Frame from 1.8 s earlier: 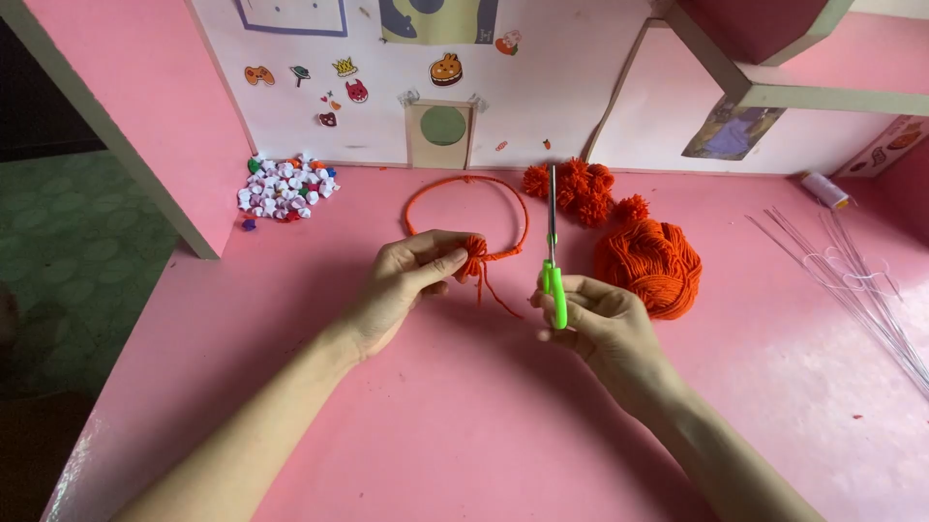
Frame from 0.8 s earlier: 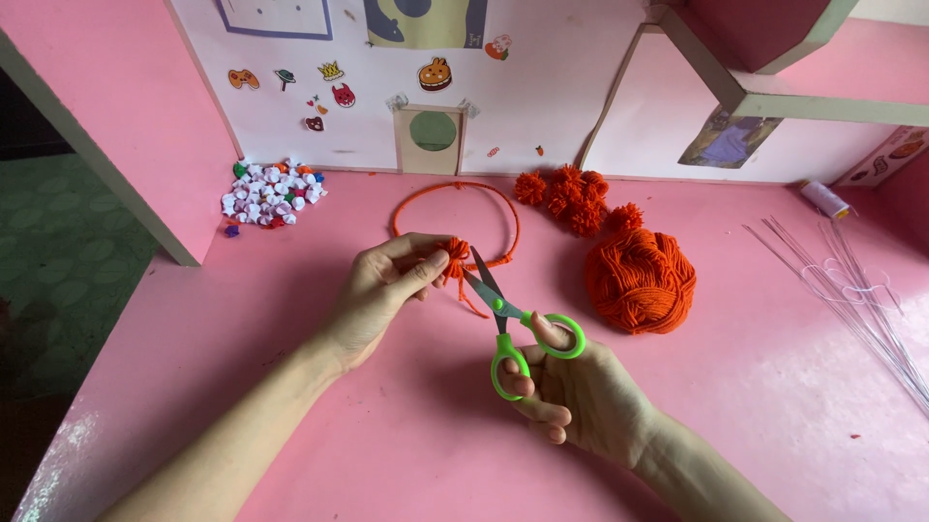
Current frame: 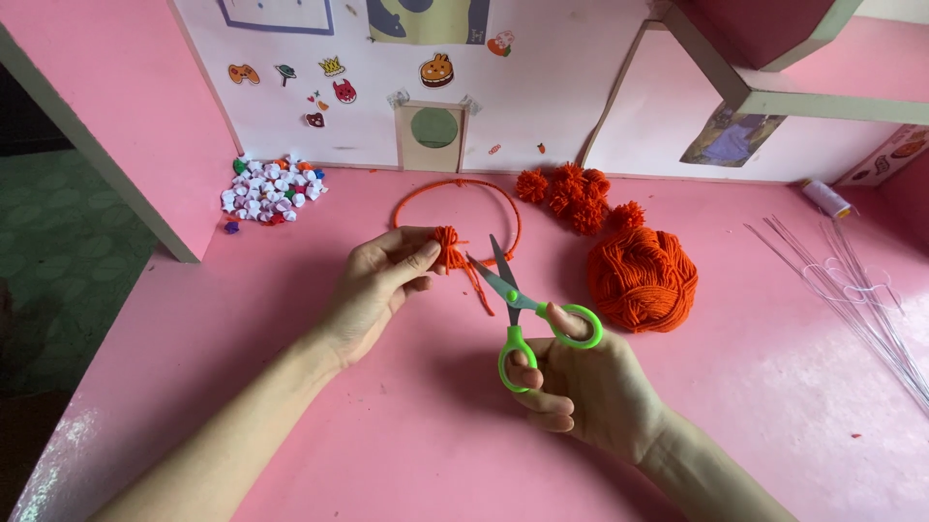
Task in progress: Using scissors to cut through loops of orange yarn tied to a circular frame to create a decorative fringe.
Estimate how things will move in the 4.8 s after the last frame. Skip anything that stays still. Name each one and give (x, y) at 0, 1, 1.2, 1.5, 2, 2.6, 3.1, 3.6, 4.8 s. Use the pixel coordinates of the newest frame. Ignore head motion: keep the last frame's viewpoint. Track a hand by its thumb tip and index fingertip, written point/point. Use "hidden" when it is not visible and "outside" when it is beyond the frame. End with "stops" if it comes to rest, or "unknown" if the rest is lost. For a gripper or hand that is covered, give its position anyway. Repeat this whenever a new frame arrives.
green-handled scissors: (514, 297) (500, 306) (503, 302) (514, 294) (573, 276) (577, 277) (565, 281) (570, 279) (559, 279)
small orange yarn pom-pom: (447, 248) (460, 257) (465, 267) (460, 261) (496, 321) (516, 327) (508, 315) (510, 310) (505, 317)
left hand: (434, 249)/(446, 236) (448, 262)/(457, 248) (453, 273)/(459, 257) (448, 263)/(458, 256) (497, 313)/(502, 302) (513, 336)/(519, 326) (503, 311)/(507, 302) (520, 339)/(512, 289) (500, 326)/(513, 307)
right hand: (548, 313)/(527, 371) (530, 323)/(511, 375) (526, 321)/(517, 374) (522, 320)/(526, 346) (521, 318)/(541, 306) (524, 316)/(540, 312) (520, 322)/(537, 320) stops

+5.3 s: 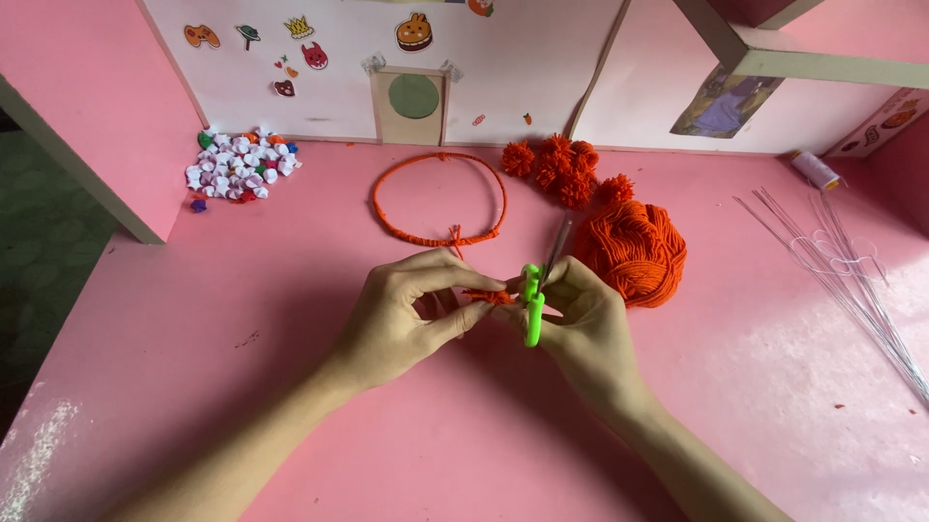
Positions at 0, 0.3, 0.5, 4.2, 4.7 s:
green-handled scissors: (541, 280) (537, 272) (535, 272) (520, 273) (526, 273)

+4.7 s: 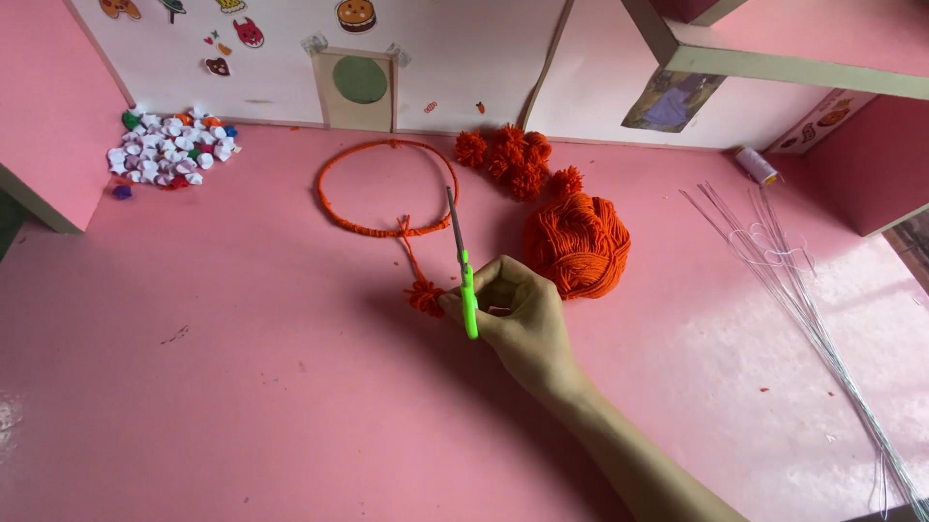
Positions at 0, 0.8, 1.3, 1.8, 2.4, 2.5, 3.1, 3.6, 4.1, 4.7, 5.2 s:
green-handled scissors: (464, 268) (509, 246) (477, 262) (468, 270) (470, 267) (470, 267) (468, 257) (471, 285) (481, 276) (464, 295) (485, 274)
small orange yarn pom-pom: (425, 297) (445, 272) (428, 283) (417, 284) (419, 289) (421, 289) (424, 288) (428, 288) (429, 284) (418, 295) (420, 305)
right hand: (439, 299)/(460, 299) (462, 280)/(488, 276) (438, 300)/(463, 285) (432, 306)/(455, 296) (432, 304)/(456, 290) (434, 304)/(456, 291) (437, 302)/(459, 292) (435, 310)/(460, 294) (441, 302)/(463, 297) (421, 316)/(440, 287) (437, 303)/(458, 289)

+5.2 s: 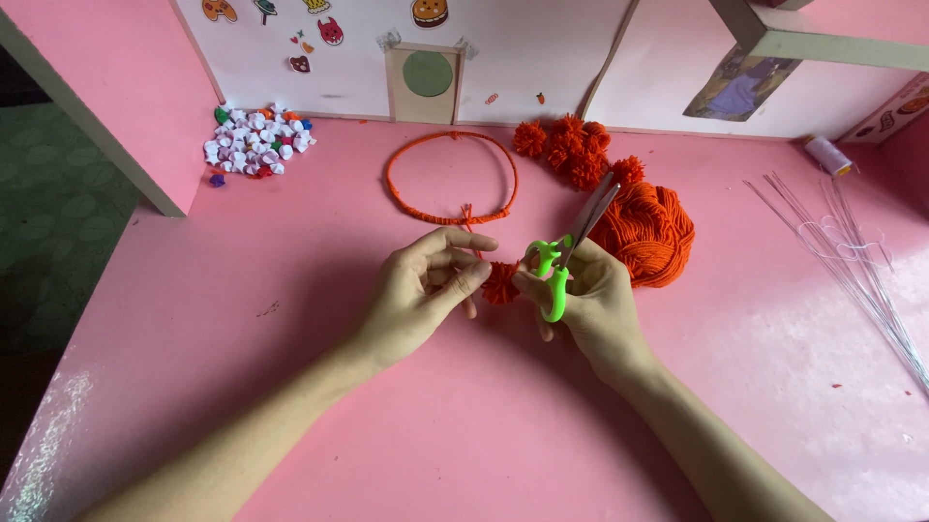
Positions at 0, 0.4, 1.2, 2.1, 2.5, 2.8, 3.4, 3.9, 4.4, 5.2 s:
green-handled scissors: (562, 255) (563, 250) (558, 262) (572, 226) (540, 248) (519, 261) (515, 270) stops
small orange yarn pom-pom: (499, 283) (502, 272) (507, 264) (489, 257) (461, 222) (451, 213) (448, 213) (439, 211) (461, 232) (453, 220)
left hand: (490, 268)/(496, 244) (501, 287)/(498, 263) (484, 254)/(487, 247) (484, 260)/(485, 246) (454, 228)/(458, 206) (446, 223)/(451, 198) (443, 218)/(445, 204) (435, 211)/(425, 211) (466, 243)/(443, 237) (451, 226)/(443, 207)
right hand: (515, 281)/(534, 269) (517, 274)/(539, 267) (520, 279)/(540, 272) (543, 260)/(538, 269) (567, 307)/(535, 319) (547, 300)/(534, 325) (549, 304)/(542, 331) (549, 304)/(542, 330) (544, 304)/(538, 330) (533, 299)/(534, 328)

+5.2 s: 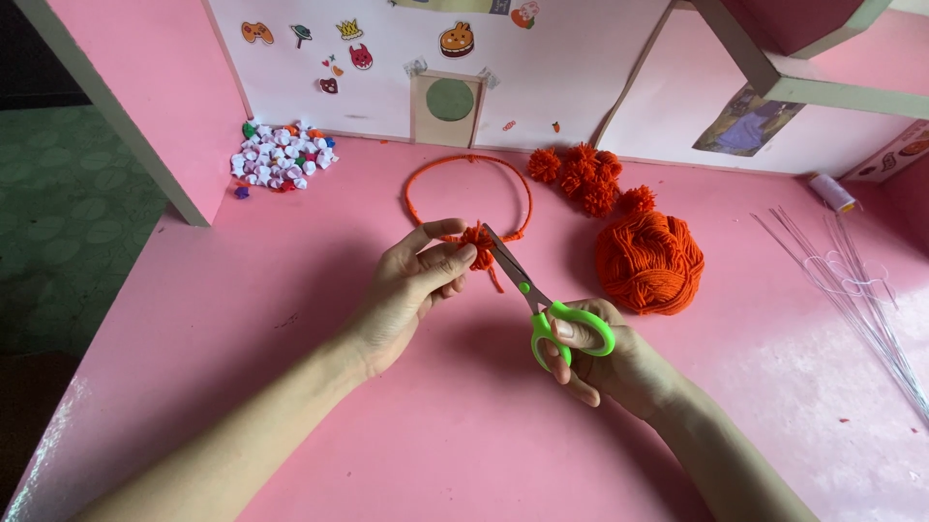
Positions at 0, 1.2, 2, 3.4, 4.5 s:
small orange yarn pom-pom: (476, 245) (468, 235) (470, 236) (488, 264) (473, 240)
left hand: (475, 251)/(466, 231) (468, 248)/(464, 223) (464, 246)/(463, 222) (489, 267)/(491, 232) (466, 246)/(466, 218)
right hand: (551, 325)/(550, 354) (542, 320)/(541, 357) (543, 316)/(537, 357) (549, 307)/(541, 356) (581, 324)/(572, 359)

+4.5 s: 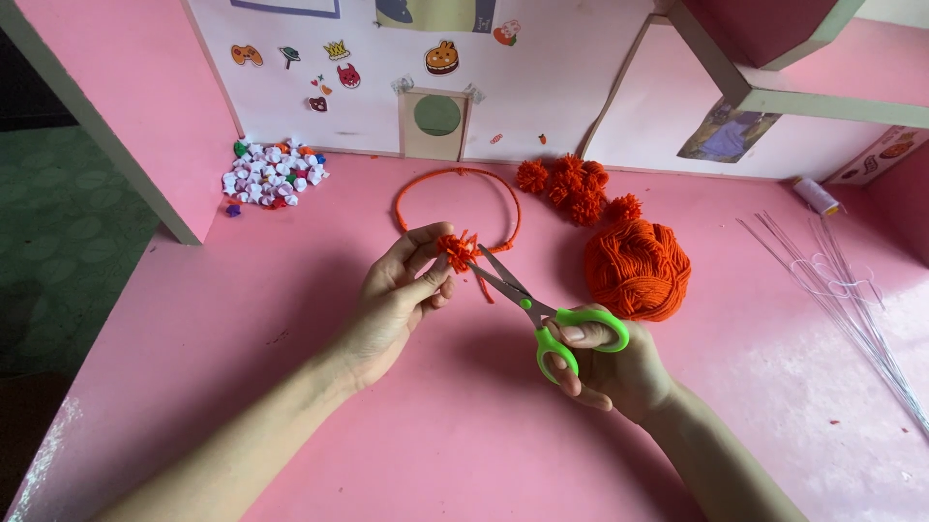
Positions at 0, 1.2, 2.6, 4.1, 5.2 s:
small orange yarn pom-pom: (459, 252) (483, 285) (484, 289) (474, 268) (486, 292)
left hand: (452, 259)/(452, 231) (475, 286)/(480, 253) (481, 289)/(482, 257) (462, 270)/(466, 234) (479, 285)/(483, 251)
right hand: (567, 332)/(560, 367) (561, 329)/(551, 362) (546, 330)/(543, 364) (554, 329)/(551, 363) (554, 334)/(552, 366)

